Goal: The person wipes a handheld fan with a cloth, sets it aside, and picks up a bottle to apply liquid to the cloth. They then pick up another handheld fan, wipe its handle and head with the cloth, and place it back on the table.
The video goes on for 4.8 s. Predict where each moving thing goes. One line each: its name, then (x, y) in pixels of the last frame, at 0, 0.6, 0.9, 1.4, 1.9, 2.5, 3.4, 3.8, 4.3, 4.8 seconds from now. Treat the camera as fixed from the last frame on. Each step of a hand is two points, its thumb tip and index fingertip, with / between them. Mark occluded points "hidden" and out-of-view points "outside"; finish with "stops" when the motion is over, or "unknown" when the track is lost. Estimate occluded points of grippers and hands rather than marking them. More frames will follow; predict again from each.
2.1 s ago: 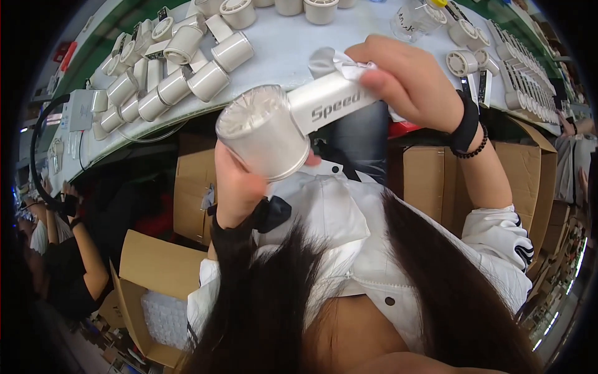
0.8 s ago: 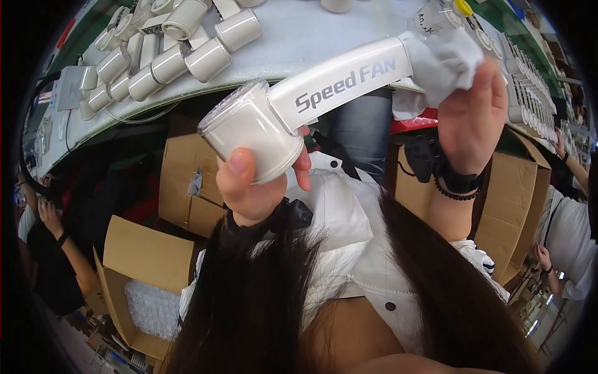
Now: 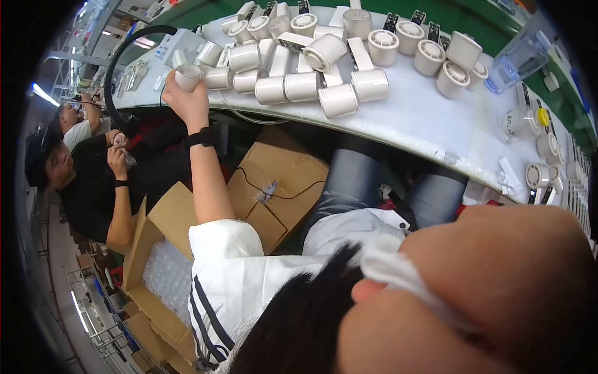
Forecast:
white handheld fan: (189, 75) (178, 71) (178, 90) (190, 87) (185, 76) hidden hidden hidden hidden hidden
white wiping cloth: (397, 269) (465, 180) (487, 137) (518, 121) (505, 141) (476, 164) (425, 135) (460, 155) (469, 134) (532, 106)
white handheld fan: (383, 44) (383, 44) (383, 44) (383, 44) (383, 44) (380, 42) (412, 158) (438, 148) (435, 127) (420, 121)
left hand: (202, 81)/(176, 73) (195, 77)/(174, 72) (186, 95)/(169, 91) (193, 103)/(185, 84) (183, 88)/(171, 63) (390, 49)/(386, 30) (385, 160)/(391, 136) (399, 160)/(400, 117) (426, 123)/(426, 113) (411, 112)/(410, 102)
right hand: (404, 189)/(405, 171) (245, 163)/(230, 132) (462, 195)/(436, 160) (532, 192)/(540, 169) (508, 160)/(520, 134) (472, 180)/(474, 165) (438, 157)/(442, 144) (463, 137)/(468, 129) (482, 147)/(489, 132) (536, 110)/(545, 104)

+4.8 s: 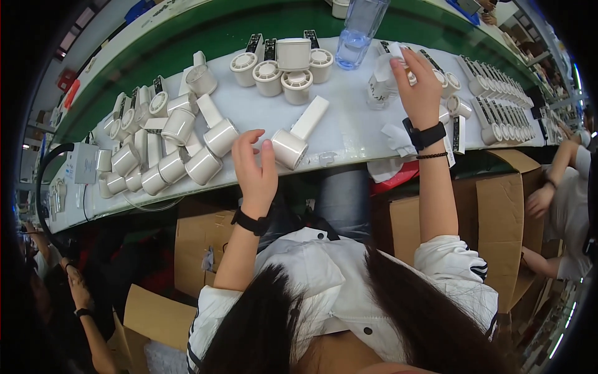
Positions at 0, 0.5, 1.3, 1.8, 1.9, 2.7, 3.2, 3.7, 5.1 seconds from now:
white wiping cloth: (391, 60) (410, 86) hidden hidden hidden (404, 91) (407, 97) (393, 85) (309, 115)
clear bottle with yellow cap: (384, 82) (365, 118) (340, 146) (324, 128) (331, 133) (382, 98) (382, 102) (374, 98) (371, 92)
white handheld fan: hidden hidden hidden hidden hidden (285, 6) (265, 12) (227, 96) (232, 96)
left hand: (268, 140)/(264, 131) (333, 164)/(302, 118) (346, 178)/(323, 128) (345, 160)/(316, 125) (344, 158)/(315, 125) (282, 15)/(270, 3) (270, 14)/(273, 3) (230, 104)/(234, 77) (304, 160)/(286, 126)
right hand: (397, 61)/(405, 48) (419, 91)/(424, 84) (343, 148)/(328, 142) (333, 149)/(319, 142) (335, 149)/(321, 143) (407, 101)/(422, 89) (401, 107)/(419, 93) (395, 92)/(404, 79) (331, 143)/(304, 120)

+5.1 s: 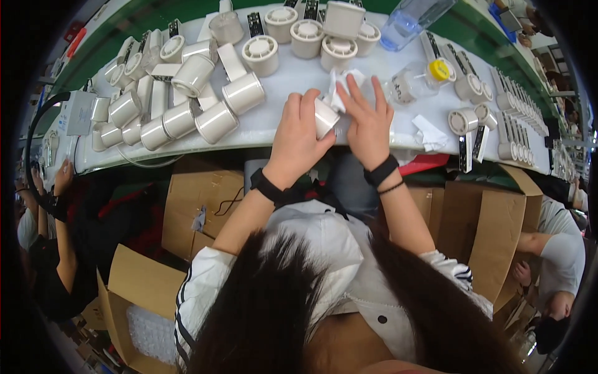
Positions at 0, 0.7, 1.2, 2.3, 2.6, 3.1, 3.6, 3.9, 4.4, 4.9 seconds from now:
white wiping cloth: (344, 86) (344, 87) (360, 88) (353, 82) (352, 102) (317, 91) (340, 82) (296, 121) (303, 117) (328, 93)
white handheld fan: (329, 110) (329, 110) (330, 103) (323, 106) (303, 129) (303, 141) (295, 144) (289, 150) (289, 152) (299, 149)
left hand: (330, 132)/(319, 93) (332, 129)/(321, 93) (331, 128)/(319, 91) (327, 133)/(310, 96) (312, 150)/(287, 122) (314, 159)/(289, 133) (269, 146)/(293, 145) (267, 148)/(293, 145) (269, 148)/(295, 148) (280, 155)/(291, 150)
right hand: (360, 119)/(338, 90) (359, 119)/(341, 89) (362, 106)/(365, 86) (368, 93)/(365, 82) (375, 108)/(372, 89) (336, 130)/(312, 111) (355, 91)/(351, 77) (324, 147)/(302, 128) (324, 150)/(296, 130) (339, 139)/(307, 121)

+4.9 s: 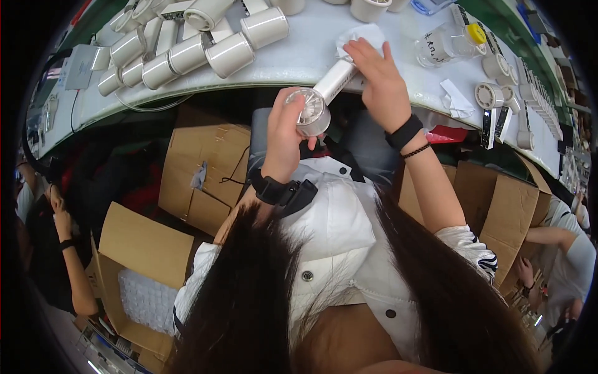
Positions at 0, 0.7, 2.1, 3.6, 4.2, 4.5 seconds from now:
white wiping cloth: (360, 41) (410, 58) (395, 105) (332, 83) (334, 92) (365, 86)
white handheld fan: (320, 97) (302, 90) (96, 76) hidden hidden hidden
white handheld fan: outside outside outside (327, 107) (323, 117) (314, 107)
left hand: (299, 100)/(311, 97) (257, 90)/(311, 86) (96, 69)/(82, 72) (307, 126)/(302, 104) (278, 100)/(312, 94) (284, 96)/(324, 90)
right hand: (366, 91)/(333, 66) (433, 67)/(435, 56) (424, 119)/(420, 104) (339, 92)/(346, 77) (350, 110)/(346, 96) (376, 79)/(375, 61)

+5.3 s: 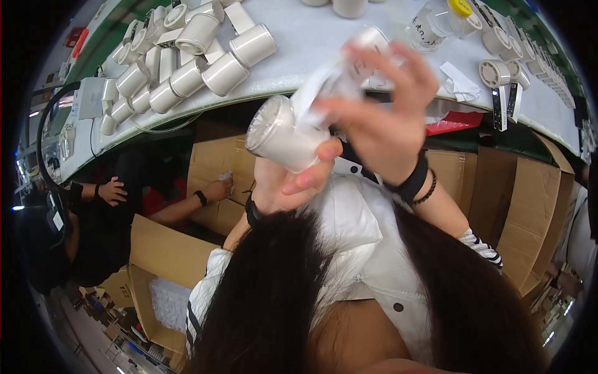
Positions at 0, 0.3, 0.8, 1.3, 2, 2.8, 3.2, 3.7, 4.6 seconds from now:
white wiping cloth: (325, 92) (418, 51) (423, 67) (407, 73) (371, 75) (407, 88) (398, 95) (397, 64) (374, 64)
white handheld fan: (304, 117) (316, 117) (317, 120) (317, 135) (109, 113) hidden hidden hidden hidden
white handheld fan: outside outside outside outside outside outside outside (280, 6) (333, 101)
left hand: (281, 108)/(325, 102) (284, 109)/(338, 103) (280, 112)/(340, 103) (285, 119)/(329, 122) (102, 104)/(96, 107) (149, 17)/(139, 14) outside (286, 17)/outside (330, 131)/(306, 84)
right hand: (348, 97)/(333, 91) (427, 53)/(429, 38) (444, 68)/(449, 46) (412, 85)/(427, 69) (388, 70)/(385, 59) (421, 85)/(422, 74) (413, 99)/(413, 88) (416, 68)/(420, 54) (386, 77)/(381, 66)

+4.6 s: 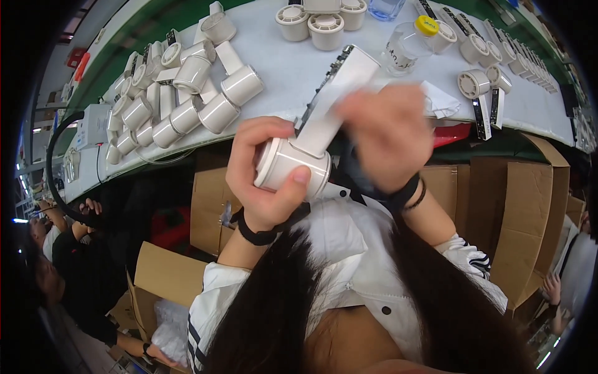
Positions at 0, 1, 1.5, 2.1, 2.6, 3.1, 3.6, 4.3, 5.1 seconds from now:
white wiping cloth: (341, 105) (318, 131) (397, 104) (369, 115) (397, 120) (377, 114) (399, 121) (398, 132) (346, 107)
white handheld fan: (308, 142) (308, 142) (318, 138) (316, 144) (328, 171) (315, 166) (98, 147) (93, 125) hidden
white handheld fan: (322, 5) (322, 5) (322, 5) (322, 5) (322, 5) (322, 5) (322, 5) (322, 5) (286, 6)
left hand: (308, 169)/(285, 129) (273, 139)/(317, 127) (283, 134)/(331, 125) (287, 139)/(331, 127) (276, 161)/(314, 154) (315, 193)/(309, 168) (101, 135)/(93, 138) (106, 112)/(90, 115) (292, 20)/outside
right hand: (354, 114)/(345, 108) (355, 114)/(354, 109) (418, 87)/(418, 75) (381, 113)/(384, 99) (390, 127)/(391, 119) (391, 97)/(390, 90) (412, 108)/(412, 101) (413, 120)/(414, 113) (351, 108)/(353, 97)

